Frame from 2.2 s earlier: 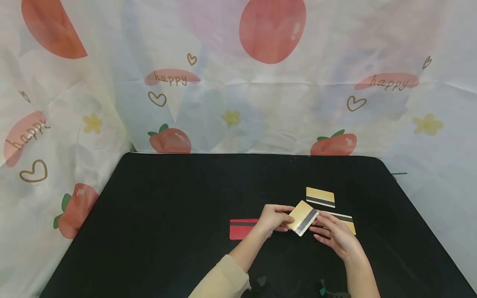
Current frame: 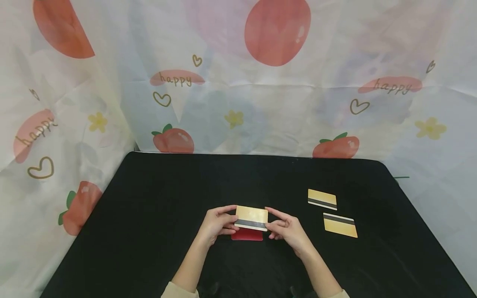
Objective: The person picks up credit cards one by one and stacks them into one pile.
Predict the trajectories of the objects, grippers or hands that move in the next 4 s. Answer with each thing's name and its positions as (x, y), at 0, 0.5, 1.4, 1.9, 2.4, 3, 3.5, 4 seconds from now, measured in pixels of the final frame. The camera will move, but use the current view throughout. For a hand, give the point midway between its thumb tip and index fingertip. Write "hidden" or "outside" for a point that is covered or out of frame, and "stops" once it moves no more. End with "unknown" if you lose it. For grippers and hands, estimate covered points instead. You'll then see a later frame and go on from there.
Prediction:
gold card with black stripe: (251, 219) (246, 224) (248, 227) stops
left hand: (246, 211) (241, 217) (243, 221) stops
right hand: (274, 216) (269, 221) stops

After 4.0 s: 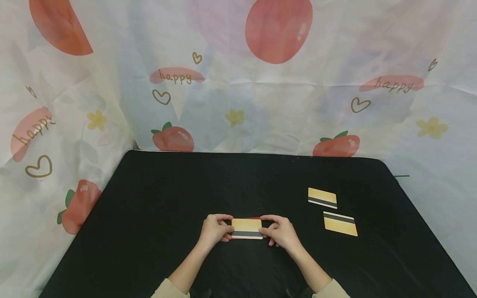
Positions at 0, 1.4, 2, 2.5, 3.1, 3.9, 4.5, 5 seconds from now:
left hand: (242, 222) (242, 217) (260, 213) (287, 208) (302, 205) (315, 199) (318, 203) (326, 219)
right hand: (268, 223) (271, 219) (299, 213) (336, 213) (372, 213) (389, 214) (382, 212) (375, 214)

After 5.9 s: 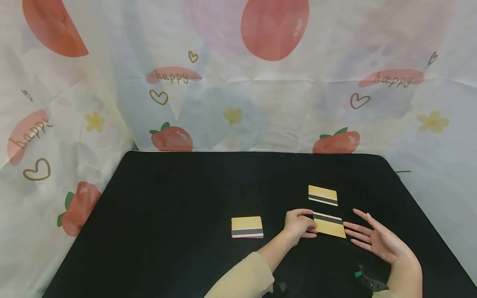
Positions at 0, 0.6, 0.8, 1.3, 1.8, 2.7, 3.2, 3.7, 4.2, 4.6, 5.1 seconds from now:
gold card with black stripe: (329, 225) (322, 221) (319, 219) (306, 216) (289, 213) (260, 215) (250, 220) (247, 222) stops
left hand: (324, 218) (315, 215) (312, 213) (299, 208) (282, 207) (253, 210) (243, 216) (241, 218) (240, 220) stops
right hand: (367, 212) (346, 214) (342, 213) (327, 211) (309, 207) (281, 209) (270, 214) (266, 216) stops

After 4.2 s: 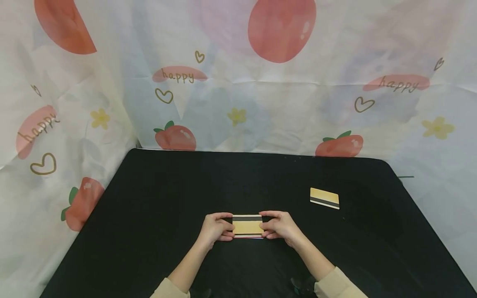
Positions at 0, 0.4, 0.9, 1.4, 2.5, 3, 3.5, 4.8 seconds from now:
left hand: (242, 220) (242, 221) (243, 222) (243, 224) (249, 215) (277, 203) (299, 195) (310, 183)
right hand: (268, 219) (268, 220) (267, 221) (267, 222) (281, 213) (324, 204) (355, 202) (366, 195)

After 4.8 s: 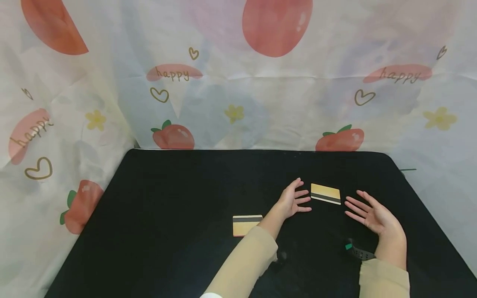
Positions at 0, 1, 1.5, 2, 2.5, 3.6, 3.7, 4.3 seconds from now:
gold card with black stripe: (326, 194) (324, 196) (322, 199) (318, 198) (320, 198) (317, 198) (316, 197) (305, 197)
left hand: (310, 179) (313, 184) (316, 192) (316, 195) (316, 196) (312, 192) (311, 192) (301, 191)
right hand: (367, 190) (361, 193) (358, 193) (353, 192) (342, 194) (338, 194) (336, 194) (327, 193)

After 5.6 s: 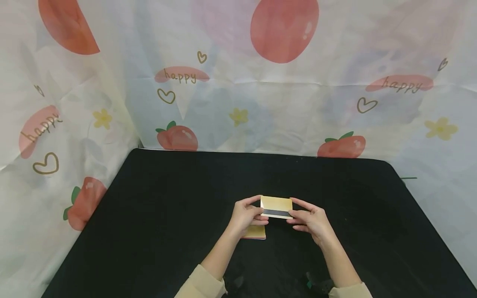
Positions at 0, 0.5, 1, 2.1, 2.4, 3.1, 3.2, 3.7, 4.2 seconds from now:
gold card with black stripe: (277, 208) (267, 213) (258, 220) (250, 228) stops
left hand: (272, 202) (262, 208) (252, 216) (244, 222) stops
right hand: (299, 204) (288, 210) (279, 216) (270, 223) stops

